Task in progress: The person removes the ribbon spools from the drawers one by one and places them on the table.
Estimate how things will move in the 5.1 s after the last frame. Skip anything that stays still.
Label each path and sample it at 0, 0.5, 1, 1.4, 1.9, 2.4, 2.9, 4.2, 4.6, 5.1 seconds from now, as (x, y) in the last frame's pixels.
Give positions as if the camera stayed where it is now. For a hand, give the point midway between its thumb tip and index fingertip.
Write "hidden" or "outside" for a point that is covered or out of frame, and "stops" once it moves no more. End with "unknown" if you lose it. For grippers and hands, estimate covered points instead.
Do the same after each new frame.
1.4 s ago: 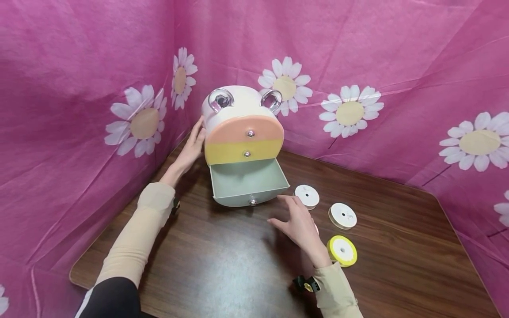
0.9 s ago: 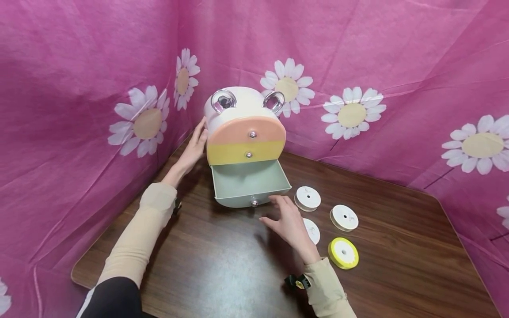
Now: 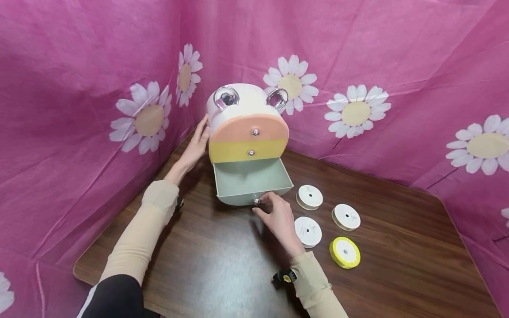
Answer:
pale green drawer with silver knob: (252, 183) (253, 183) (252, 180) (250, 177) (249, 174) (247, 172) (246, 171) stops
right hand: (261, 207) (261, 203) (259, 198) (257, 191) (256, 185) (254, 181) (253, 177) stops

